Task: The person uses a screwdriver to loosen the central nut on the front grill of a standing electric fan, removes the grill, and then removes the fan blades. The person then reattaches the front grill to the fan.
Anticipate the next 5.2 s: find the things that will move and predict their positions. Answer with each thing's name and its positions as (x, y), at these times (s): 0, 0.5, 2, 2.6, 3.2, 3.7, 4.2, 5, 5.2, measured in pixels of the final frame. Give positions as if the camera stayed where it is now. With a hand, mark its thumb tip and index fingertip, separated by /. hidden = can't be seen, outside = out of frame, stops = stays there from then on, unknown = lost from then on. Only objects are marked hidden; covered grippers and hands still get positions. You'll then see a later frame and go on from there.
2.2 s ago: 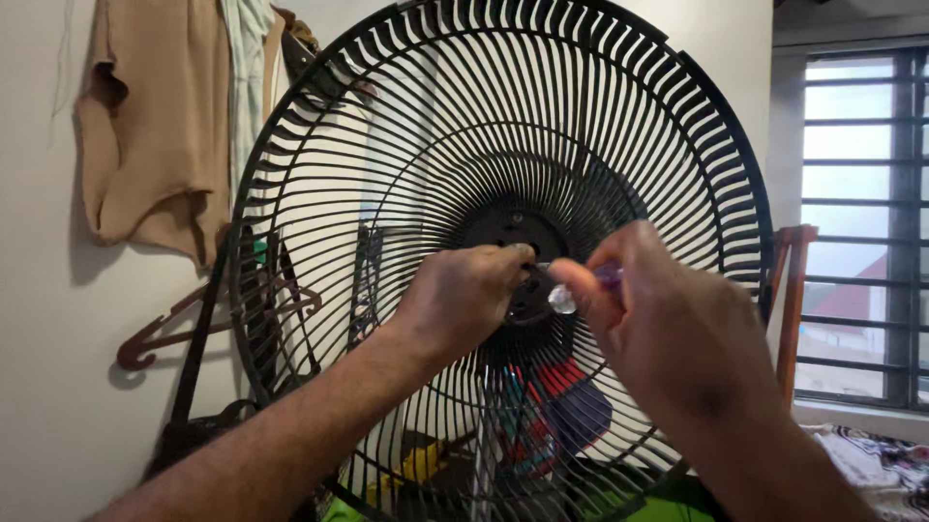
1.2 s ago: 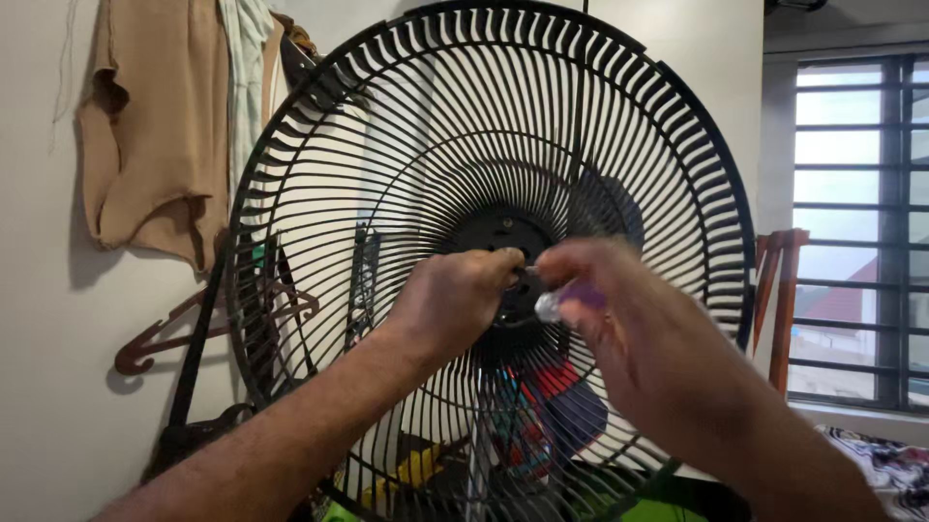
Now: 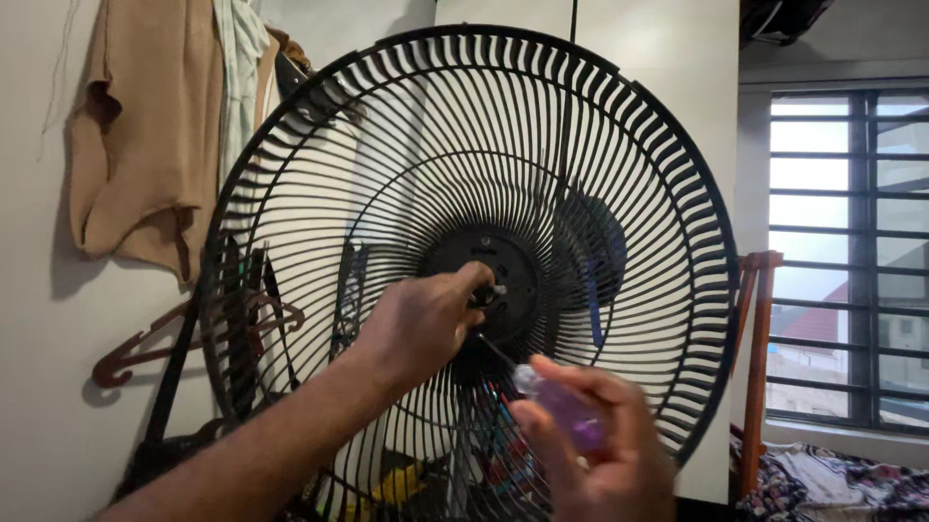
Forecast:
purple-handled screwdriver: (540, 389) (770, 345) (778, 293) (654, 346) (524, 406) (553, 392) (580, 301) (531, 287) (531, 279)
left hand: (480, 319)/(481, 278) (497, 341)/(473, 247) (481, 335)/(462, 244) (471, 334)/(452, 297) (465, 375)/(456, 329) (499, 354)/(501, 315) (511, 307)/(504, 288) (501, 316)/(501, 314) (496, 319)/(495, 317)
right hand: (530, 398)/(557, 375) (752, 305)/(762, 311) (746, 285)/(772, 296) (621, 347)/(635, 348) (475, 400)/(488, 377) (503, 386)/(514, 373) (548, 300)/(554, 291) (549, 293)/(535, 289) (541, 289)/(535, 288)

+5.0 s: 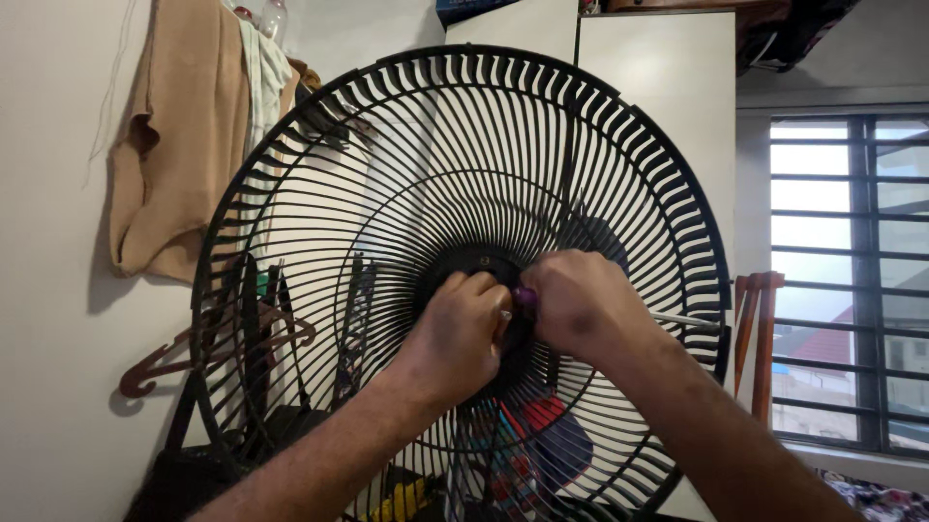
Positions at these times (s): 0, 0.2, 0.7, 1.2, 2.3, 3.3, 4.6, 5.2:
purple-handled screwdriver: (528, 297) (529, 289) (558, 277) (544, 311) (612, 369) (603, 371) (604, 326) (599, 320)
left hand: (498, 325)/(498, 323) (493, 328)/(492, 326) (497, 338)/(508, 314) (486, 330)/(508, 317) (480, 329)/(505, 317) (480, 328)/(506, 318) (487, 336)/(509, 303) (489, 330)/(506, 313)
right hand: (546, 304)/(532, 299) (538, 299)/(532, 298) (523, 311)/(569, 303) (525, 325)/(547, 326) (610, 348)/(663, 359) (602, 349)/(656, 363) (588, 311)/(633, 303) (614, 315)/(639, 286)

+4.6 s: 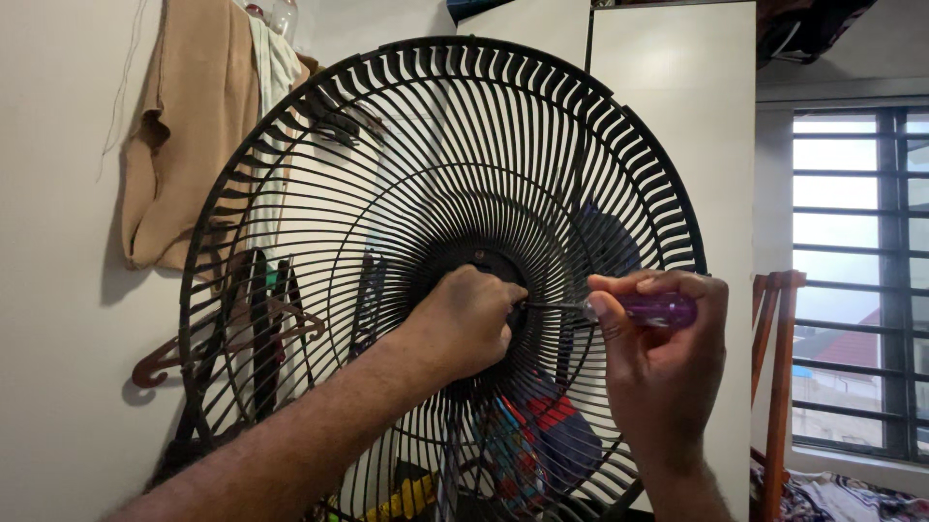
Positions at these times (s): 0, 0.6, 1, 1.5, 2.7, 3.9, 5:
purple-handled screwdriver: (617, 307) (610, 301) (602, 292) (593, 295) (592, 303) (593, 293) (603, 311)
right hand: (599, 294)/(645, 283) (625, 294)/(650, 265) (616, 270)/(635, 257) (597, 270)/(620, 218) (587, 292)/(613, 269) (589, 279)/(618, 243) (626, 283)/(641, 286)

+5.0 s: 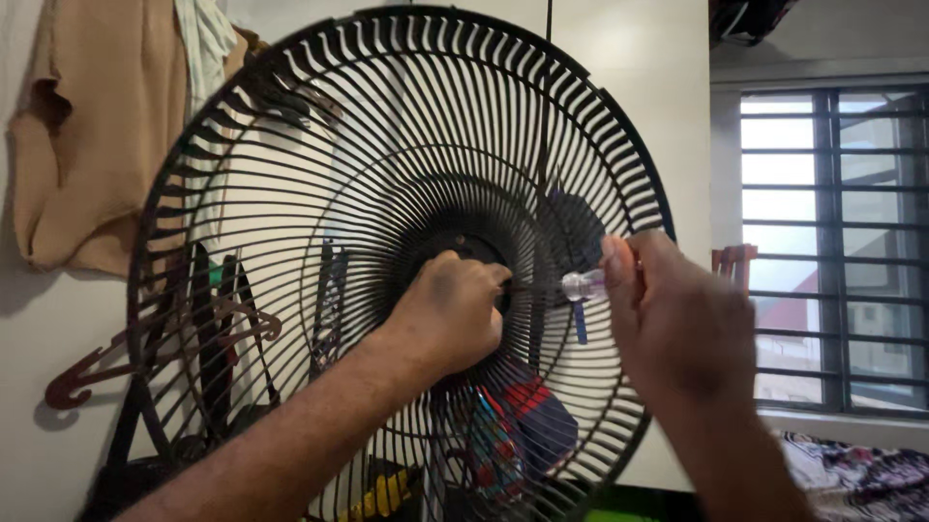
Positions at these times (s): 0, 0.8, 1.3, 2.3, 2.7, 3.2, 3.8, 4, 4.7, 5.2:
left hand: (484, 311)/(504, 274) (488, 308)/(507, 271) (487, 310)/(505, 268) (489, 312)/(509, 271) (494, 317)/(515, 274) (490, 315)/(512, 268) (493, 317)/(512, 268) (491, 315)/(512, 262) (499, 324)/(517, 268) (492, 316)/(518, 266)
right hand: (608, 255)/(623, 258) (589, 291)/(622, 276) (591, 274)/(616, 234) (596, 282)/(642, 275) (594, 281)/(622, 281) (588, 273)/(624, 269) (603, 307)/(595, 264) (584, 306)/(600, 276) (581, 309)/(602, 285) (581, 297)/(630, 277)

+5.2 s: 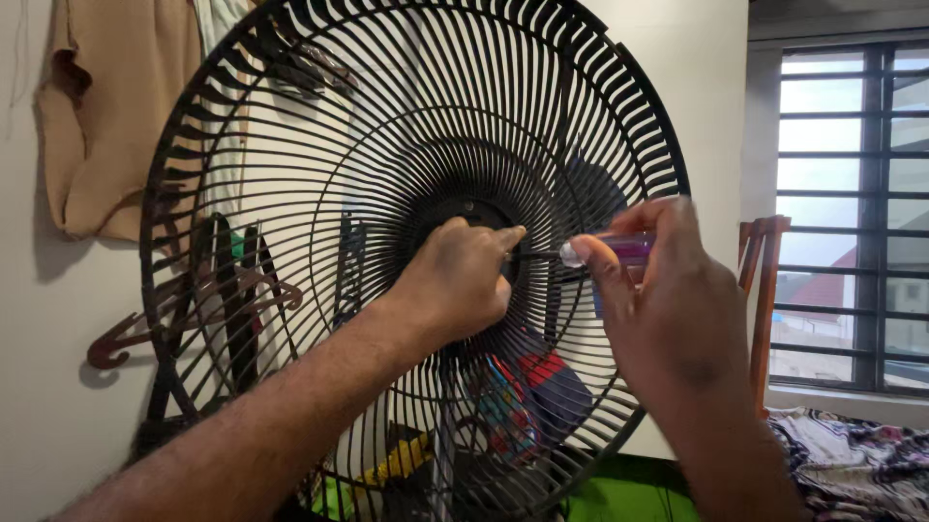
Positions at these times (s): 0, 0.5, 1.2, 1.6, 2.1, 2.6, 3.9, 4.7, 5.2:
purple-handled screwdriver: (586, 252) (587, 249) (611, 284) (571, 404) outside outside hidden hidden hidden
left hand: (493, 279)/(518, 228) (499, 284)/(519, 231) (495, 271)/(511, 205) (528, 345)/(552, 306) outside outside unknown
right hand: (579, 252)/(629, 230) (586, 237)/(622, 237) (614, 242)/(647, 216) (555, 348)/(565, 322) outside outside unknown

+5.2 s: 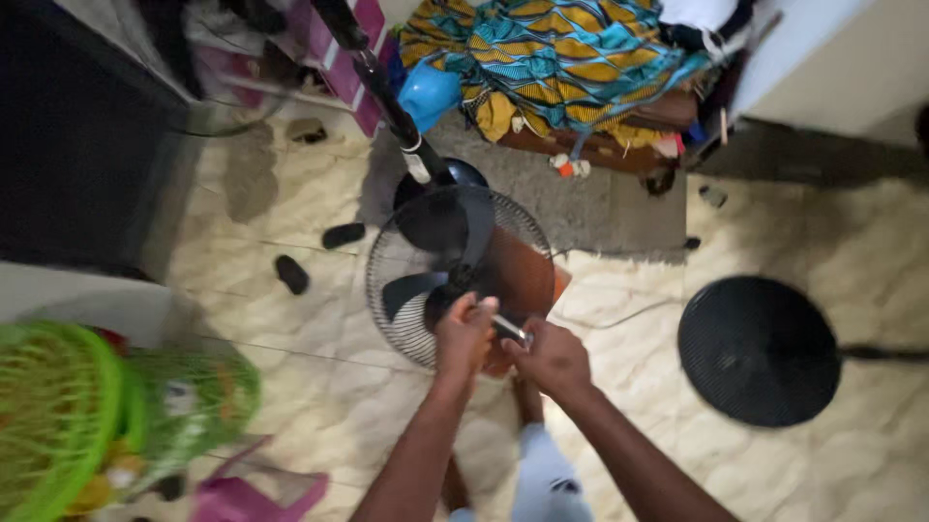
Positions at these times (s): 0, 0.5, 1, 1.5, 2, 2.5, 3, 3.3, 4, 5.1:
purple-handled screwdriver: (507, 328) (517, 267) (500, 260) (512, 251) (554, 273) (641, 281) (847, 434) outside outside outside
left hand: (489, 301)/(481, 293) (506, 264)/(497, 260) (506, 285)/(497, 283) (504, 292)/(496, 288) (508, 288)/(512, 284) (585, 263)/(592, 281) (780, 374)/(771, 390) (879, 383)/(873, 398) outside outside
right hand: (510, 344)/(527, 339) (526, 262)/(517, 262) (508, 258)/(501, 252) (517, 255)/(520, 252) (535, 278)/(533, 278) (608, 280)/(615, 284) (798, 426)/(833, 415) outside outside outside

